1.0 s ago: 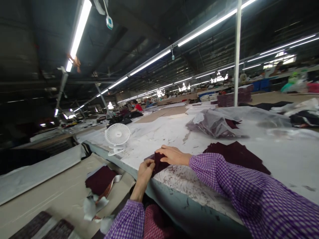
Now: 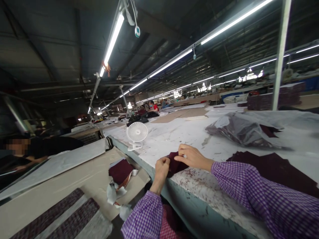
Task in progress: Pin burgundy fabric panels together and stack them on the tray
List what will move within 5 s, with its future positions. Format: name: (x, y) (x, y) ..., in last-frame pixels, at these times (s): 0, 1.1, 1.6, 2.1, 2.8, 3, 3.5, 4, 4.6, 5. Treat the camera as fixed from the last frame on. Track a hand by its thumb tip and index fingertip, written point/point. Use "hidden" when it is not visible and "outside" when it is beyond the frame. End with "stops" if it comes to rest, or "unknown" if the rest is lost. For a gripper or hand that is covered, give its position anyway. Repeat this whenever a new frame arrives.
burgundy fabric panel: (175, 163) (159, 175) (202, 188) (209, 186) (207, 179) (209, 179) (207, 187) (205, 188) (203, 188) (202, 188)
left hand: (170, 160)/(171, 164) (153, 164)/(155, 169) (187, 170)/(188, 166) (201, 171)/(202, 170) (201, 168)/(205, 168) (201, 168)/(204, 169) (191, 171)/(197, 172) (185, 172)/(190, 174) (183, 174)/(185, 177) (177, 169)/(180, 166)
right hand: (176, 156)/(181, 159) (175, 158)/(173, 162) (207, 182)/(196, 163) (213, 183)/(203, 157) (214, 171)/(209, 171) (214, 165)/(205, 164) (213, 171)/(205, 171) (209, 171)/(201, 173) (205, 172)/(190, 174) (199, 175)/(188, 168)

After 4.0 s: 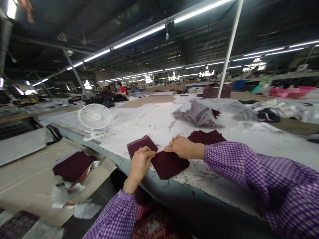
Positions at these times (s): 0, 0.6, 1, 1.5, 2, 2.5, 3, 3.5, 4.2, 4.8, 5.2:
burgundy fabric panel: (169, 164) (168, 165) (167, 165) (187, 137) (212, 138) stops
burgundy fabric panel: (141, 146) (141, 146) (141, 146) (141, 146) (143, 146) (132, 144) (142, 148) (154, 155) (150, 156) (153, 161) (152, 162)
left hand: (153, 154)/(157, 154) (151, 156)/(153, 158) (145, 152)/(148, 149) (150, 153)/(150, 153) (142, 149)/(142, 149) (127, 147)/(125, 149) unknown
right hand: (173, 150)/(166, 152) (170, 151)/(157, 154) (165, 154)/(156, 150) (184, 131)/(180, 130) (174, 132)/(171, 135) (144, 145)/(147, 144) (147, 143)/(144, 140) (158, 134)/(154, 133) (148, 130)/(150, 126) (158, 150)/(152, 142) (157, 151)/(151, 141)

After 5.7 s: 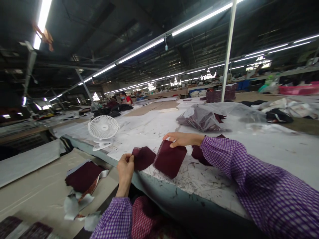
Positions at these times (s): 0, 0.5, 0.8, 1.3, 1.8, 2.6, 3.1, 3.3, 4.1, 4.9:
burgundy fabric panel: (170, 159) (153, 167) (154, 167) (172, 177) (176, 180) (177, 181) (177, 180) (175, 181) (174, 183) (173, 183)
left hand: (134, 155)/(134, 156) (127, 157)/(123, 152) (136, 149)/(140, 151) (158, 151)/(163, 160) (169, 158)/(169, 155) (169, 160)/(173, 160) (168, 162)/(172, 161) (160, 164)/(164, 166) (155, 168)/(158, 171) (144, 165)/(146, 165)
right hand: (171, 147)/(162, 140) (157, 155)/(150, 146) (155, 155)/(148, 143) (175, 162)/(166, 148) (179, 166)/(170, 150) (181, 162)/(179, 162) (180, 160)/(173, 160) (182, 159)/(173, 160) (176, 163)/(164, 167) (168, 165)/(155, 167)

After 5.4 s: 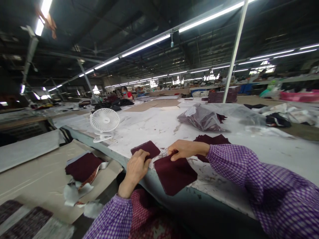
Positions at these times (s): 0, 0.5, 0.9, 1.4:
burgundy fabric panel: (175, 174) (214, 151) (219, 147) (219, 147)
small stack of burgundy fabric panels: (146, 149) (150, 149) (177, 163) (175, 167)
left hand: (149, 158)/(150, 156) (149, 155)/(151, 157) (174, 167)/(174, 172) (173, 154)/(172, 152)
right hand: (173, 160)/(172, 159) (214, 138)/(208, 136) (185, 163)/(180, 164) (187, 173)/(180, 172)

